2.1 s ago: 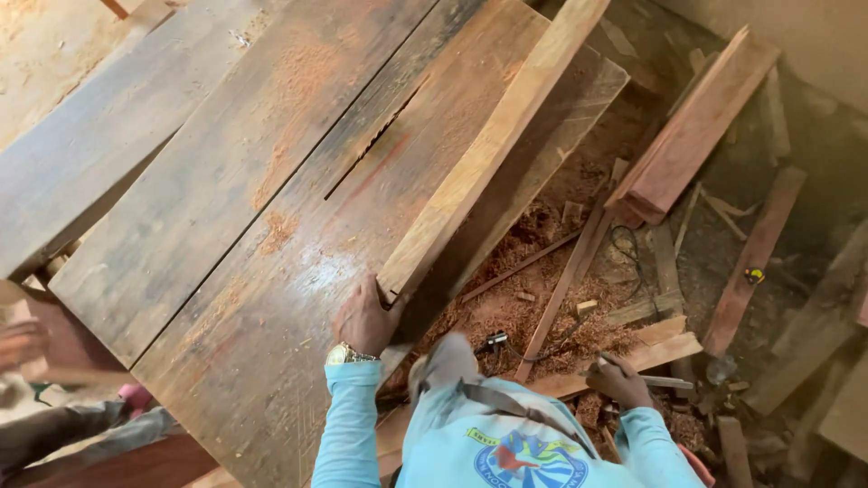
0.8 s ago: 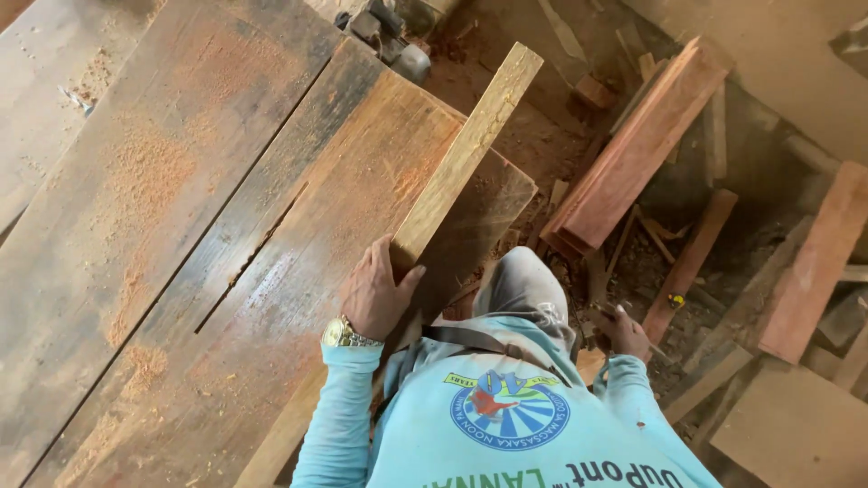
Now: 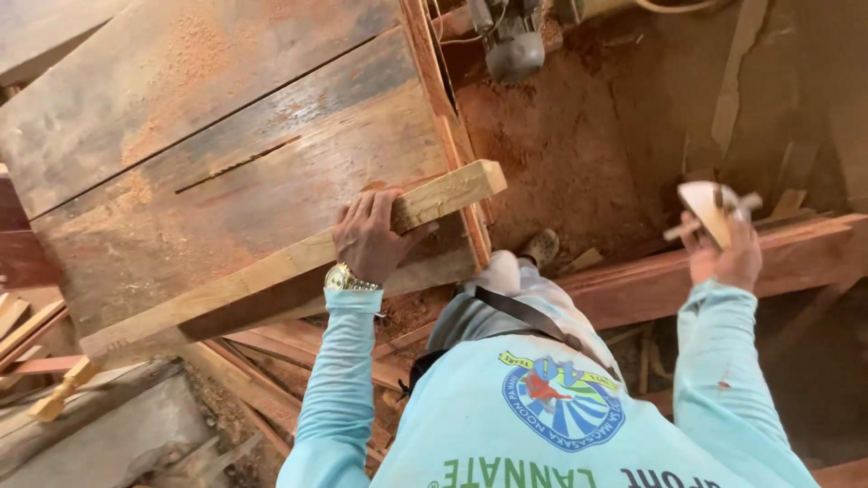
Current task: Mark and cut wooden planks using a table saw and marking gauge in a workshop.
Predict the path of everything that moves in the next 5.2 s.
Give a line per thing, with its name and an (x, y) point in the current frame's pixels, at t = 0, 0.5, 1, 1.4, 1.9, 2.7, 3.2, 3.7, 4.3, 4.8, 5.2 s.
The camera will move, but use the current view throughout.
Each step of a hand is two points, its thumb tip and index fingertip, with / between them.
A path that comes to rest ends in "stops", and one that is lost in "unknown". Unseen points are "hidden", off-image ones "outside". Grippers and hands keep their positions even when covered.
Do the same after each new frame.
light wooden plank with notches: (292, 267) (267, 270) (310, 259) (310, 259) (310, 259) (310, 259) (310, 259) (310, 259) (316, 254) (289, 281) (284, 277)
wooden marking gauge: (712, 213) (555, 56) (434, 107) (413, 120) (449, 3) (550, 39) (562, 25) (553, 18) (547, 41) (553, 41) (524, 73)
left hand: (435, 225)/(397, 193) (400, 193)/(375, 180) (476, 228)/(478, 213) (457, 209)/(458, 159) (502, 207)/(498, 182) (481, 226)/(447, 230) (427, 264)/(399, 249) (487, 206)/(477, 196) (452, 170)/(406, 221) (444, 169)/(395, 236) (446, 169)/(393, 224)
right hand: (734, 211)/(724, 203) (583, 69)/(580, 50) (471, 106)/(441, 74) (450, 130)/(414, 105) (464, 14)/(442, 1) (560, 43)/(540, 29) (565, 20)/(560, 7) (551, 26)/(553, 7) (545, 46)/(547, 30) (550, 55)/(547, 30) (530, 85)/(525, 61)

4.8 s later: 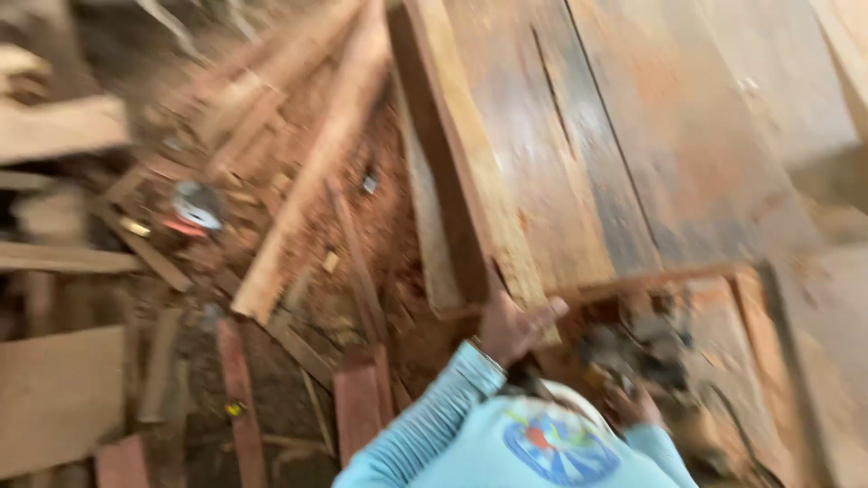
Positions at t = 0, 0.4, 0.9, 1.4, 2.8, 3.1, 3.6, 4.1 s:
light wooden plank with notches: (458, 136) (464, 132) (462, 130) (478, 132) (472, 114) (468, 104) stops
wooden marking gauge: (617, 386) (593, 359) (640, 364) hidden (751, 163) (753, 156) stops
left hand: (558, 303)/(497, 247) (559, 306)/(509, 248) (556, 303)/(493, 247) (580, 297)/(517, 243) (541, 273)/(482, 263) stops
right hand: (607, 383)/(626, 382) (583, 363)/(602, 360) (623, 377)/(624, 371) (782, 291)/(798, 276) (748, 181)/(769, 168) (749, 179)/(772, 161) (746, 174)/(773, 157) (749, 172)/(773, 157)

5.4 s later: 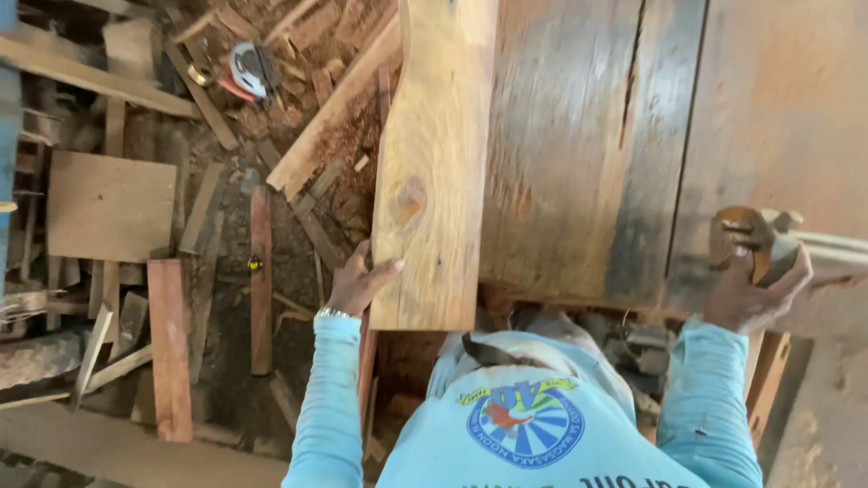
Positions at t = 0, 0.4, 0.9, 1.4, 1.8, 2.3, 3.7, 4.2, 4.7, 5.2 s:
light wooden plank with notches: (437, 122) (427, 166) (447, 170) (481, 208) (481, 173) (504, 181) (426, 228) (409, 218) (407, 218) (421, 208)
left hand: (401, 265)/(383, 242) (392, 263)/(382, 243) (419, 269)/(400, 251) (471, 334)/(464, 309) (464, 332)/(431, 324) (408, 324)/(412, 305) (401, 311)/(420, 311) (393, 316)/(423, 311) (393, 316)/(421, 310) (402, 309)/(432, 313)
right hand: (744, 263)/(795, 250) (727, 277)/(777, 264) (519, 321)/(512, 308) (539, 376)/(532, 361) (530, 348)/(521, 321) (491, 378)/(484, 343) (387, 384)/(413, 362) (381, 377)/(386, 365) (394, 361)/(397, 364) (411, 340)/(408, 347)

